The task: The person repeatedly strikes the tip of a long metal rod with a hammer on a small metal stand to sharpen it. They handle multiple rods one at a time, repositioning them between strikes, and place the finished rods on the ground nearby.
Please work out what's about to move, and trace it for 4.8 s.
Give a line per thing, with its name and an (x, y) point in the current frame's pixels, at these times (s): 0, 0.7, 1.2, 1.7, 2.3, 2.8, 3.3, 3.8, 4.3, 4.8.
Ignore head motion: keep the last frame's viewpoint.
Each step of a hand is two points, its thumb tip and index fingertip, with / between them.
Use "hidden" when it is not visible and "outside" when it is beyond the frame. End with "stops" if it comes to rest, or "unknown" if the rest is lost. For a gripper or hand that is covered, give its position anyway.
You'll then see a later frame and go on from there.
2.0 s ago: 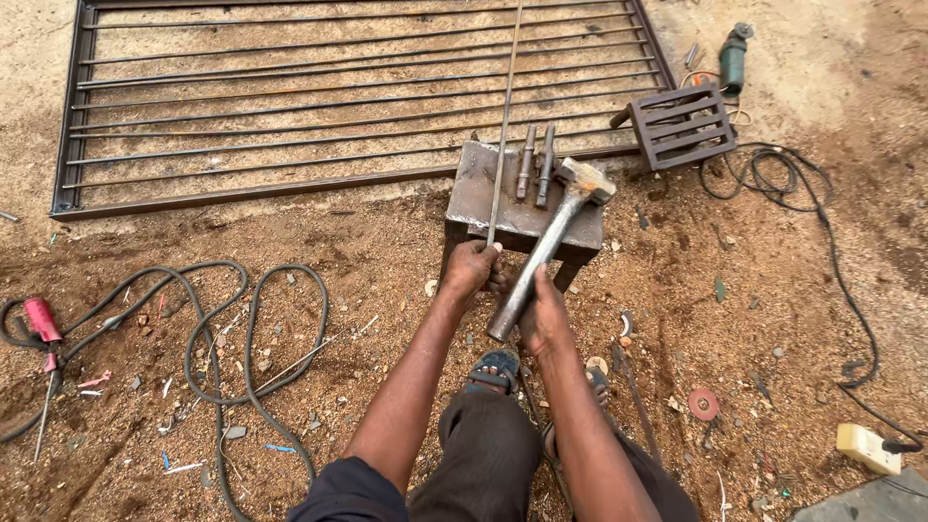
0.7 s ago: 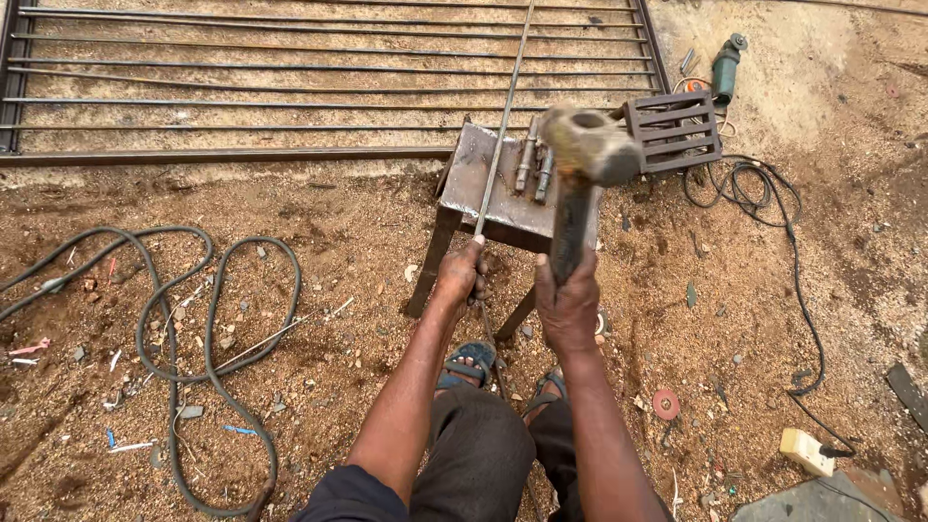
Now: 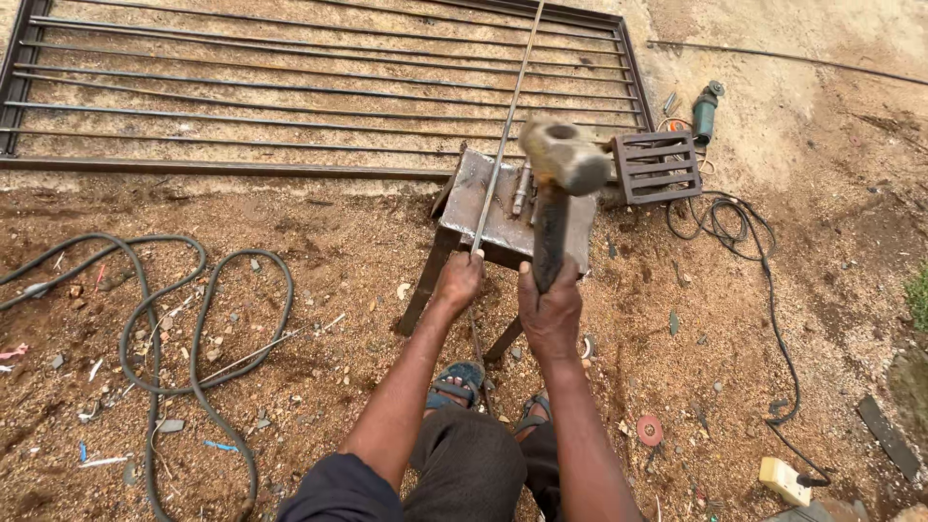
metal-handled hammer: (552, 218) (534, 226) (557, 213) (550, 230) (554, 273) (550, 275) (550, 275) (558, 297) (518, 235) (529, 235)
long thin metal rod: (502, 148) (493, 194) (493, 199) (487, 203) (515, 212) (514, 212) (508, 214) (496, 174) (482, 208) (476, 227)
left hand: (478, 249)/(479, 274) (460, 295)/(465, 316) (452, 319)/(458, 341) (442, 323)/(454, 338) (510, 241)/(531, 254) (515, 238)/(528, 246) (503, 254)/(520, 263) (473, 264)/(469, 273) (467, 275)/(474, 293) (449, 310)/(452, 321)
right hand: (525, 266)/(543, 260) (519, 266)/(531, 263) (536, 259)/(547, 260) (529, 267)/(537, 270) (537, 306)/(553, 306) (532, 308)/(555, 306) (533, 310)/(556, 306) (541, 323)/(548, 324) (517, 259)/(529, 261) (516, 268)/(528, 263)

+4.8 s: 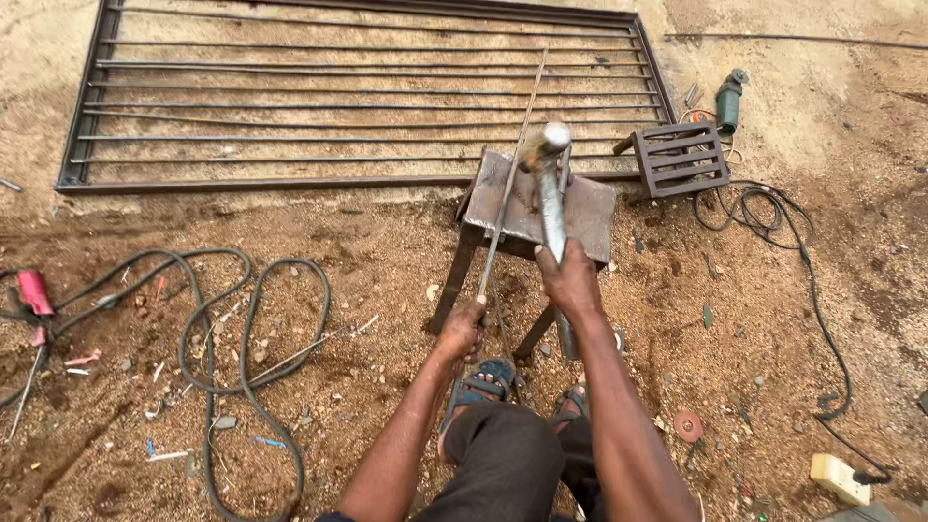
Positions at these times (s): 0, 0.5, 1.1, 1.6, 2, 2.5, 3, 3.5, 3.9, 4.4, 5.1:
metal-handled hammer: (552, 220) (568, 222) (576, 266) (579, 268) (579, 264) (586, 252) (569, 202) (590, 229) (583, 256) stops
long thin metal rod: (500, 218) (497, 238) (524, 253) (543, 245) (534, 219) (521, 168) (517, 166) (521, 158) (519, 188) (526, 210) (524, 200)
left hand: (477, 298)/(481, 309) (467, 318)/(473, 331) (518, 264)/(536, 279) (543, 270)/(567, 283) (531, 266)/(552, 269) (496, 278)/(492, 283) (488, 284)/(482, 273) (490, 287)/(481, 291) (510, 253)/(520, 254) (521, 235)/(537, 239) (523, 229)/(544, 237)
right hand: (541, 253)/(553, 249) (548, 252)/(554, 254) (567, 303)/(586, 302) (563, 299)/(589, 298) (564, 299)/(585, 297) (569, 290)/(582, 290) (557, 235)/(570, 236) (566, 270)/(578, 270) (580, 300)/(601, 294) (569, 294)/(593, 289) (567, 298)/(593, 291)

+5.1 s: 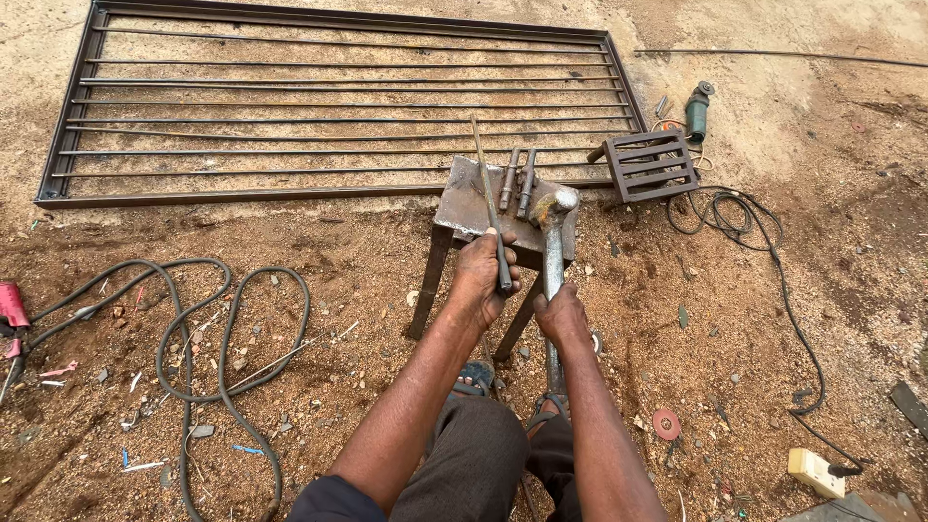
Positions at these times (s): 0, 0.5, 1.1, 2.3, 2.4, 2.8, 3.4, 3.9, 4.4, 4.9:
metal-handled hammer: (552, 264) (565, 233) (538, 187) (512, 256) (512, 256) (510, 244) (516, 252) (515, 279) stops
long thin metal rod: (490, 206) (490, 147) (485, 152) (487, 195) (489, 203) (492, 227) (493, 249) (423, 313) (442, 266) (463, 238)
left hand: (490, 234)/(511, 241) (479, 236)/(473, 250) (478, 244)/(469, 256) (487, 225)/(504, 228) (492, 228)/(506, 231) (500, 251)/(518, 259) (506, 284)/(522, 305) (365, 442)/(370, 446) (388, 353)/(386, 352) (415, 323)/(413, 331)
right hand: (542, 302)/(567, 294) (543, 266)/(557, 267) (517, 231)/(529, 233) (489, 292)/(515, 289) (489, 293)/(514, 289) (509, 283)/(508, 277) (513, 279)/(513, 285) (503, 303)/(523, 295) (500, 300)/(512, 301) (511, 302)/(524, 296)

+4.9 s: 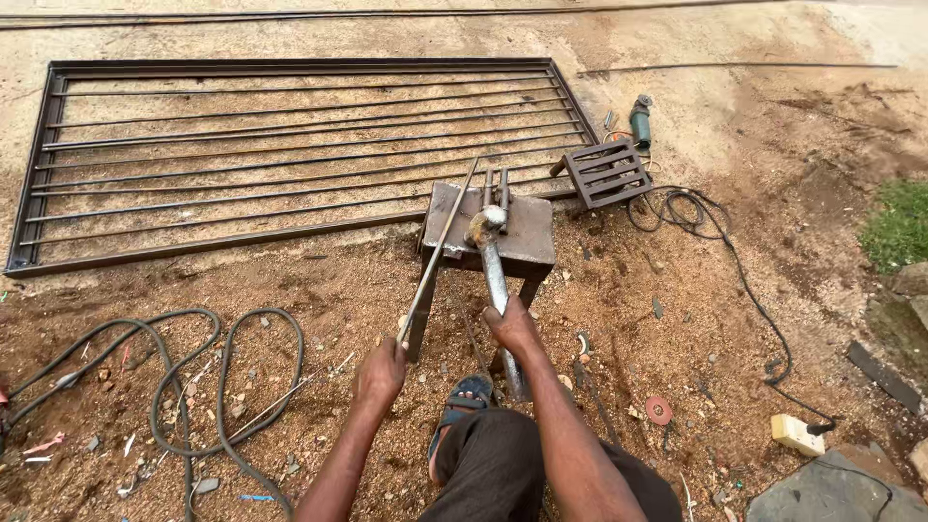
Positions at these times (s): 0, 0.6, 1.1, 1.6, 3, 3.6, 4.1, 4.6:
metal-handled hammer: (494, 283) (498, 232) (499, 234) (527, 300) (526, 263) (526, 263) (519, 253) (525, 224)
long thin metal rod: (436, 255) (406, 329) (409, 331) (423, 271) (506, 284) (468, 281) (451, 231) (451, 237)
left hand: (398, 343)/(397, 351) (375, 383)/(385, 412) (373, 399)/(383, 424) (409, 296)/(418, 308) (511, 328)/(535, 336) (467, 245)/(458, 262) (449, 260)/(445, 261) (444, 251)/(453, 268)
right hand: (490, 311)/(501, 304) (481, 261)/(496, 260) (488, 257)/(498, 257) (517, 307)/(507, 317) (536, 313)/(506, 307) (483, 325)/(465, 324) (507, 274)/(514, 277) (504, 266)/(516, 260)

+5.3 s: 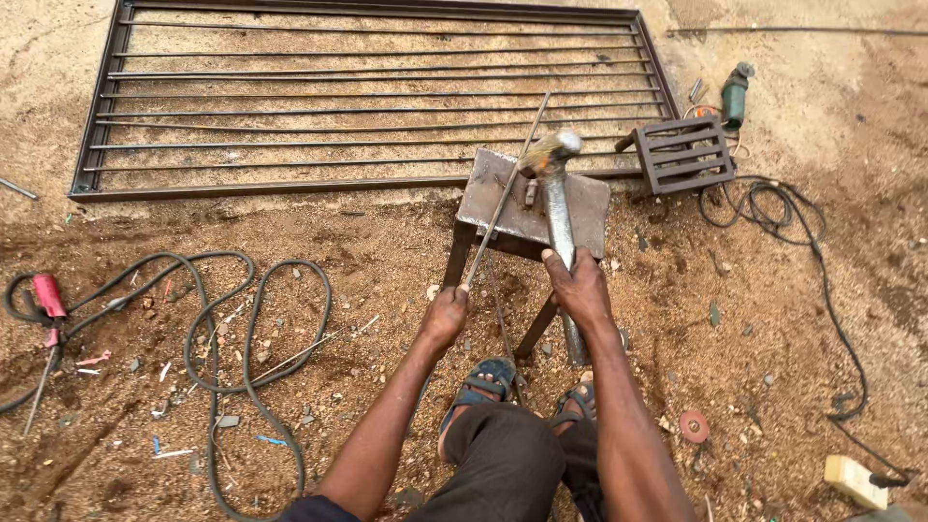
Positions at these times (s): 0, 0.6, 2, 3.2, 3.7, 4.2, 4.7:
metal-handled hammer: (560, 232) (588, 245) (578, 257) (572, 181) (547, 186) (585, 277) (568, 244)
long thin metal rod: (476, 264) (461, 274) (493, 205) (448, 286) (441, 311) (477, 246) (513, 232)
left hand: (460, 286)/(466, 303) (450, 293)/(457, 306) (488, 233)/(483, 245) (432, 325)/(424, 339) (414, 373)/(405, 382) (474, 259)/(478, 274) (507, 246)/(526, 248)
right hand: (547, 252)/(561, 258) (563, 266)/(569, 269) (558, 279)/(568, 279) (556, 228)/(568, 234) (546, 226)/(549, 238) (569, 282)/(562, 290) (558, 257)/(542, 269)

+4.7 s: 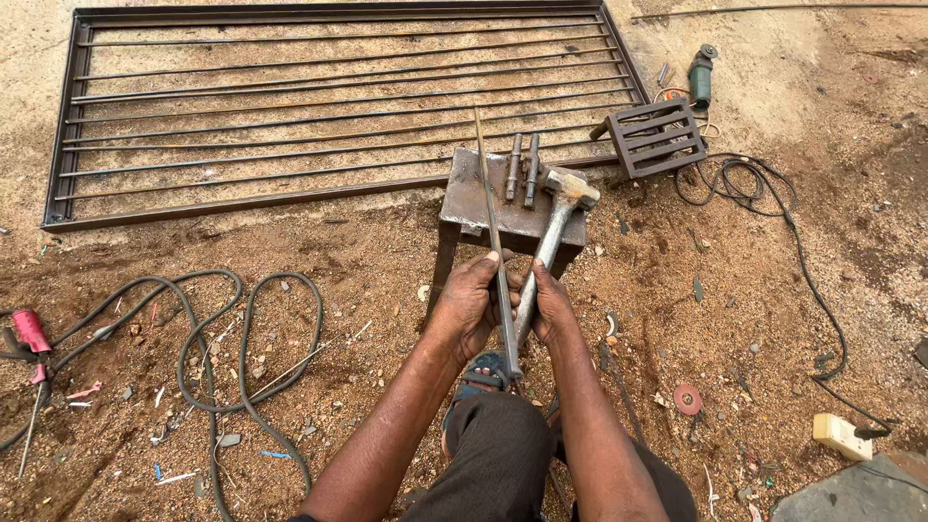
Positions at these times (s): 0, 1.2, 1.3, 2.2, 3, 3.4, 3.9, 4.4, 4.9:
metal-handled hammer: (548, 246) (551, 270) (551, 270) (551, 270) (550, 255) (543, 232) (564, 205) (560, 220) (551, 259)
long thin metal rod: (494, 239) (512, 239) (513, 241) (506, 285) (480, 226) (477, 235) (446, 287) (429, 308) (444, 272)
left hand: (489, 253)/(508, 253) (517, 262)/(529, 272) (514, 260)/(528, 276) (488, 289)/(478, 311) (468, 257)/(468, 275) (469, 257)/(467, 277) (433, 321)/(427, 341) (412, 346)/(402, 359) (431, 304)/(428, 327)
right hand: (541, 260)/(526, 273) (538, 310)/(539, 302) (541, 310)/(541, 301) (511, 294)/(496, 292) (535, 263)/(534, 268) (528, 274)/(546, 259) (536, 250)/(552, 241) (538, 258)/(553, 251) (537, 280)/(540, 277)

